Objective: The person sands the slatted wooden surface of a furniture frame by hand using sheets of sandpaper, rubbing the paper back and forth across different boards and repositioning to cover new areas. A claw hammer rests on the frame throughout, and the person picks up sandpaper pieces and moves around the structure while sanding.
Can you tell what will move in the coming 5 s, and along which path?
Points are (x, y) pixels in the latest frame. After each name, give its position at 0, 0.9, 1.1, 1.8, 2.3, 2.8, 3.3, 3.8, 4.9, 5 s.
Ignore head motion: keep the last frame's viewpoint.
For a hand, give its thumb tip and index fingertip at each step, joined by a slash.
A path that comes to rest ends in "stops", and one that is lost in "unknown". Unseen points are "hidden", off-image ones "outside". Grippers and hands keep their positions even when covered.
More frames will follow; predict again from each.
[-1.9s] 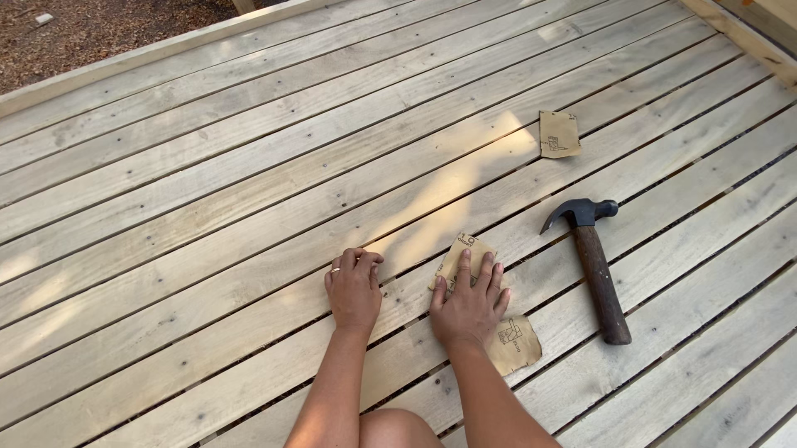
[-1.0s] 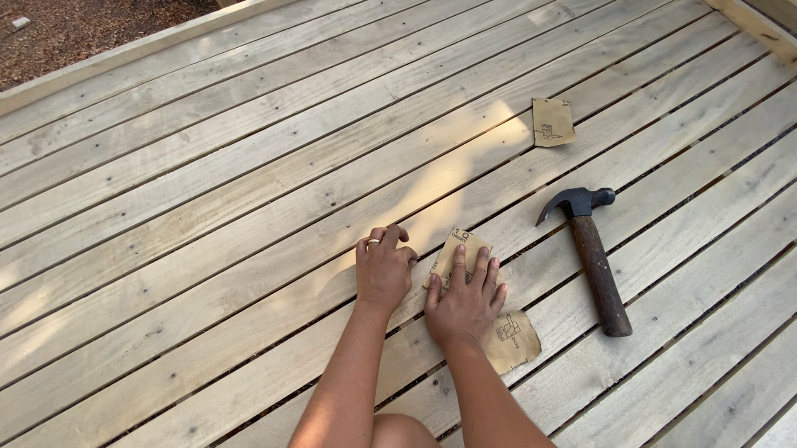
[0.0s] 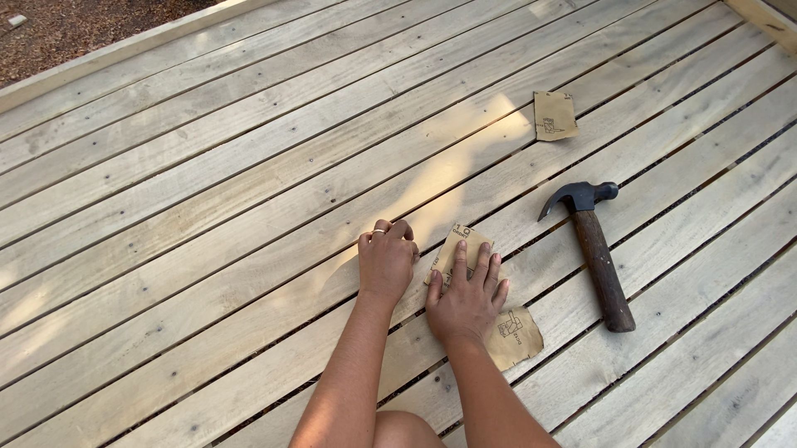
left hand: (410, 255)/(413, 258) (391, 250)/(387, 244) (383, 243)/(387, 240) (408, 256)/(419, 255) (416, 258)/(426, 250) (418, 256)/(428, 247) (384, 260)/(401, 249) (412, 259)/(410, 257) (407, 258)/(408, 256) (405, 257)/(405, 259)

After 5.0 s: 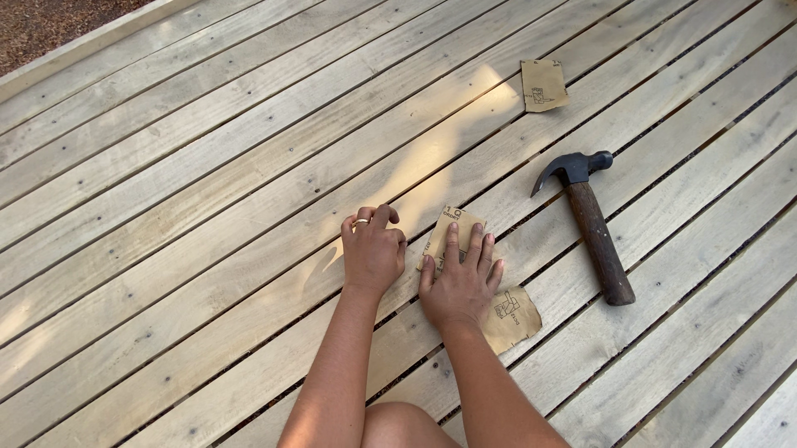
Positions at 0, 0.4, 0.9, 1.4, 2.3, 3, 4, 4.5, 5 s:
tan 3M sandpaper sheet: (451, 239) (452, 238) (451, 239) (452, 238) (451, 239) (471, 231) (457, 227) (417, 255) (471, 233)
left hand: (400, 243)/(400, 245) (402, 245)/(397, 248) (381, 259)/(379, 260) (384, 269)/(381, 264) (320, 276)/(308, 256) (355, 306)/(328, 276) stops
right hand: (429, 256)/(456, 224) (428, 256)/(456, 225) (429, 256)/(456, 224) (428, 256)/(455, 224) (431, 254)/(458, 223) (484, 259)/(487, 214) (460, 242)/(457, 220) (446, 254)/(439, 231) (470, 244)/(467, 220)

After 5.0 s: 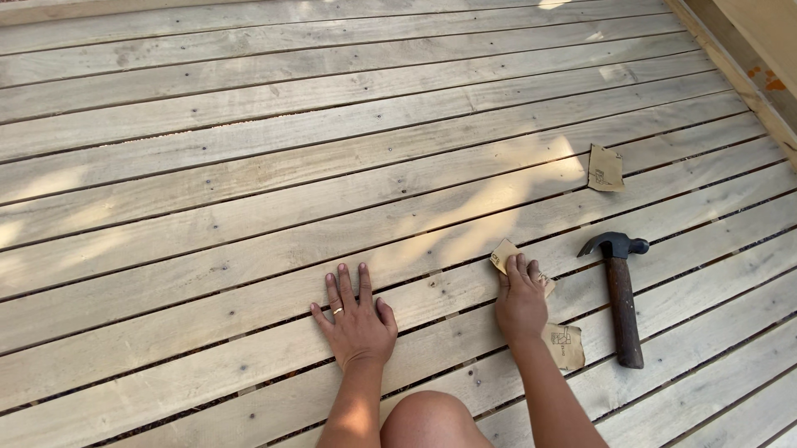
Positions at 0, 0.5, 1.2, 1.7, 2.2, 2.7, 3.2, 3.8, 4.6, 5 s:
tan 3M sandpaper sheet: (519, 268) (488, 267) (479, 306) (542, 359) stops
worn tan sandpaper piece with dark grit: (563, 346) (563, 346) (563, 346) (580, 331) (454, 307) (261, 332) (328, 292) (417, 258) (424, 251) (136, 338)
left hand: (378, 304)/(360, 264) (375, 307)/(358, 267) (367, 301)/(351, 265) (375, 293)/(361, 260) (442, 273)/(436, 262) (294, 323)/(276, 299) (346, 296)/(343, 269) (438, 273)/(436, 248) (437, 264)/(435, 241) (177, 334)/(169, 309)
right hand: (489, 278)/(492, 256) (474, 278)/(476, 260) (477, 323)/(473, 297) (551, 332)/(571, 297) (457, 274)/(448, 270) (465, 301)/(479, 269) (472, 302)/(484, 273) (449, 265)/(458, 236) (452, 273)/(465, 235) (450, 270)/(463, 232)

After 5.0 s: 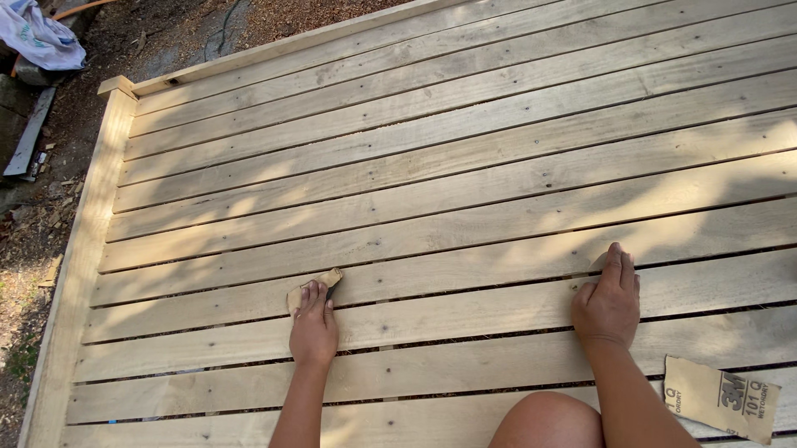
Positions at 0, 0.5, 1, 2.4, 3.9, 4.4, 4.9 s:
worn tan sandpaper piece with dark grit: (314, 290) (581, 247) (303, 295) (434, 225) (417, 241) (559, 223) (298, 278)
left hand: (337, 295)/(332, 275) (583, 270)/(585, 245) (323, 299)/(311, 279) (444, 240)/(444, 219) (431, 251)/(427, 228) (579, 241)/(573, 215) (315, 280)/(304, 260)
right hand: (596, 279)/(618, 238) (613, 286)/(643, 242) (603, 286)/(629, 246) (597, 287)/(623, 244) (574, 273)/(600, 245) (591, 276)/(617, 239) (584, 282)/(608, 243)

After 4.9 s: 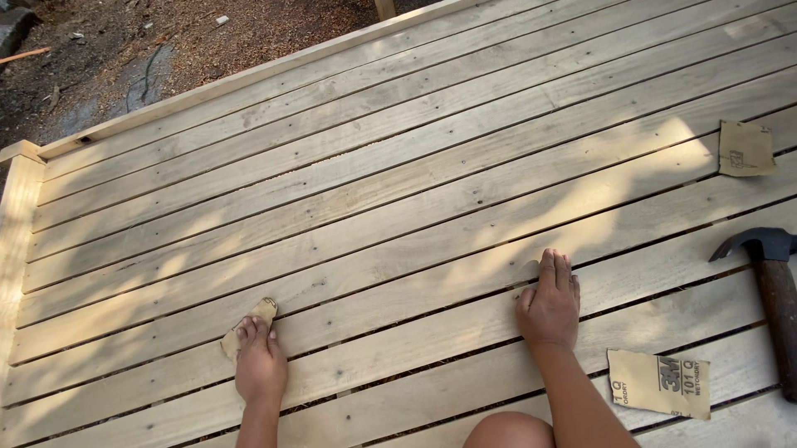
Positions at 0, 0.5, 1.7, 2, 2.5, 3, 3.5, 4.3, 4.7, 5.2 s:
worn tan sandpaper piece with dark grit: (249, 329) (550, 207) (485, 224) (238, 322) (557, 210) (224, 319) (545, 235) (484, 276) (736, 420) outside
left hand: (270, 326)/(256, 306) (569, 219)/(566, 193) (496, 236)/(500, 212) (257, 316)/(245, 295) (573, 218)/(574, 192) (245, 313)/(232, 293) (561, 250)/(560, 222) (500, 291)/(509, 265) (761, 417)/(762, 415) (645, 367)/(649, 337)
right hand: (534, 284)/(549, 244) (525, 283)/(568, 247) (544, 296)/(578, 246) (538, 294)/(567, 245) (525, 281)/(568, 245) (539, 292)/(568, 243) (550, 292)/(583, 239) (656, 412)/(703, 370) (733, 397)/(736, 375) outside

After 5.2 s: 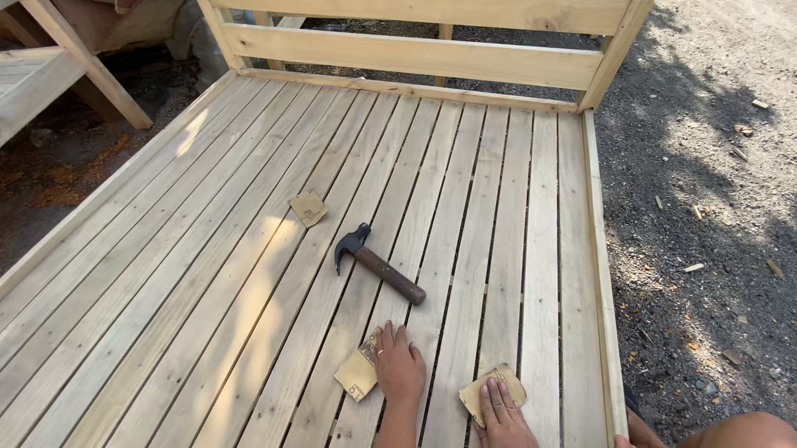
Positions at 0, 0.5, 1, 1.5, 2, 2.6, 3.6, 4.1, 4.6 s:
worn tan sandpaper piece with dark grit: (492, 392) (509, 233) (506, 354) (470, 330) (474, 238) (529, 402) (546, 302) (540, 387) (544, 241)
left hand: (415, 342)/(402, 323) (444, 363)/(421, 328) (438, 366)/(418, 332) (433, 360)/(416, 328) (434, 365)/(417, 332) (436, 363)/(417, 331) (429, 363)/(411, 333) (426, 365)/(408, 333) (424, 372)/(406, 338)
right hand: (462, 406)/(473, 360) (480, 231)/(491, 209) (492, 370)/(491, 335) (459, 355)/(456, 320) (458, 251)/(458, 228) (520, 419)/(509, 378) (527, 314)/(535, 286) (527, 412)/(531, 371) (526, 244)/(532, 226)

